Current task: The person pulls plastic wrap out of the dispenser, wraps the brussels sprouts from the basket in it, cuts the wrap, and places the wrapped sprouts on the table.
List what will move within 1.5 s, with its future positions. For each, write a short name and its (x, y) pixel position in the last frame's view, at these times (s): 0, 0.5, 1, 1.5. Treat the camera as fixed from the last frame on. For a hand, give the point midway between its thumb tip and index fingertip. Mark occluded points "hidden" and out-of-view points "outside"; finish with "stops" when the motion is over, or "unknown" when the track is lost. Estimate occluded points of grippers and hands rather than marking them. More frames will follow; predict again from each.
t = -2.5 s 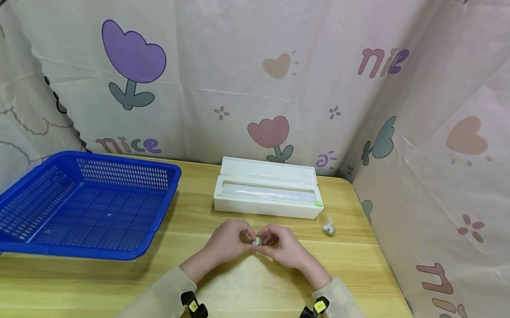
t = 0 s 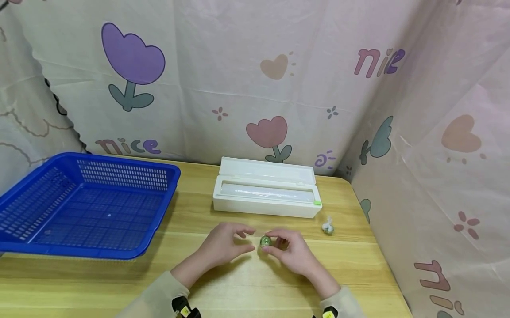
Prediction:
plastic-wrapped brussels sprout: (265, 241) (302, 227) (345, 221) (344, 231)
left hand: (250, 242) (243, 234) (237, 227) (231, 224)
right hand: (258, 247) (297, 231) (342, 224) (342, 230)

